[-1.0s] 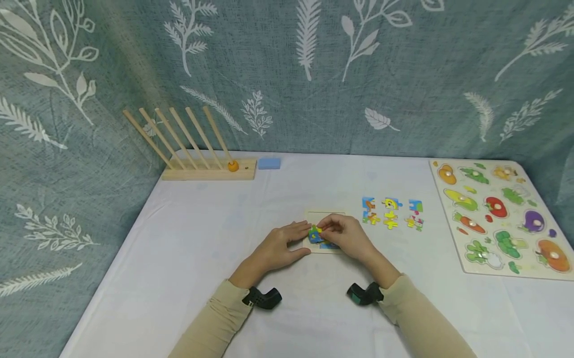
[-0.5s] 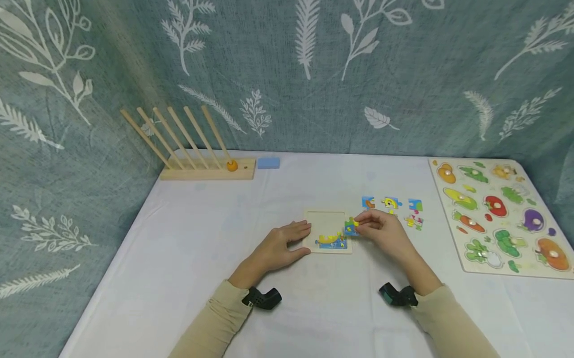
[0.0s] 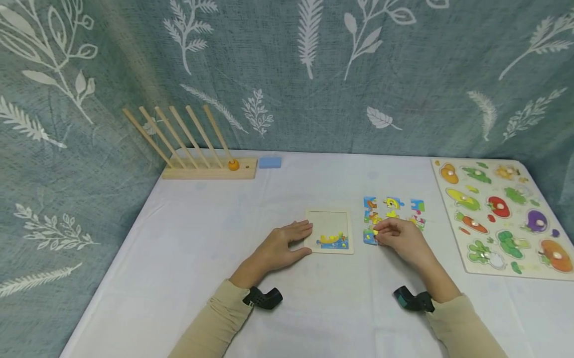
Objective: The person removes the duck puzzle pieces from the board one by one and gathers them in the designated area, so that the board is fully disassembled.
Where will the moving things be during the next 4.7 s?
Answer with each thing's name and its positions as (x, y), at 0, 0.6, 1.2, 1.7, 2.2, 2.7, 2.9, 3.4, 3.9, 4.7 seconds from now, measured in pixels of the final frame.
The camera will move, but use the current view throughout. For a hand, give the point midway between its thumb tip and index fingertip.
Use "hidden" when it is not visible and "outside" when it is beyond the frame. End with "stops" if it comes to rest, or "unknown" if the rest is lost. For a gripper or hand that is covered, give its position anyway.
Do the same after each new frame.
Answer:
yellow duck belly jigsaw piece: (327, 242) (327, 242) (327, 242) (327, 242) (327, 241) (327, 241) (328, 241) (327, 239) (335, 234) (394, 240)
right hand: (362, 232) (360, 229) (331, 237) (316, 240) (315, 241) (317, 238) (316, 237) (316, 234) (326, 228) (382, 234)

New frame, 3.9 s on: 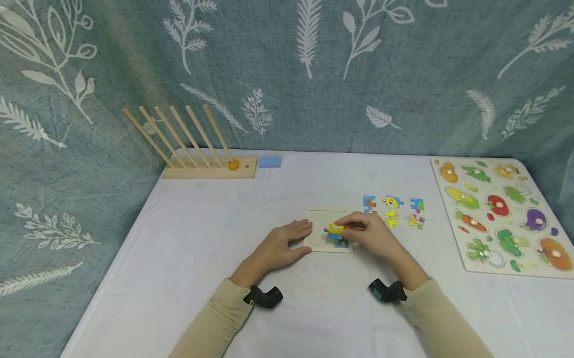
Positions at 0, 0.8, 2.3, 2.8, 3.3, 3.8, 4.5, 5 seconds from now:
yellow duck belly jigsaw piece: (335, 233) (393, 239) stops
right hand: (326, 227) (382, 233) (367, 228) (343, 235) (328, 235) stops

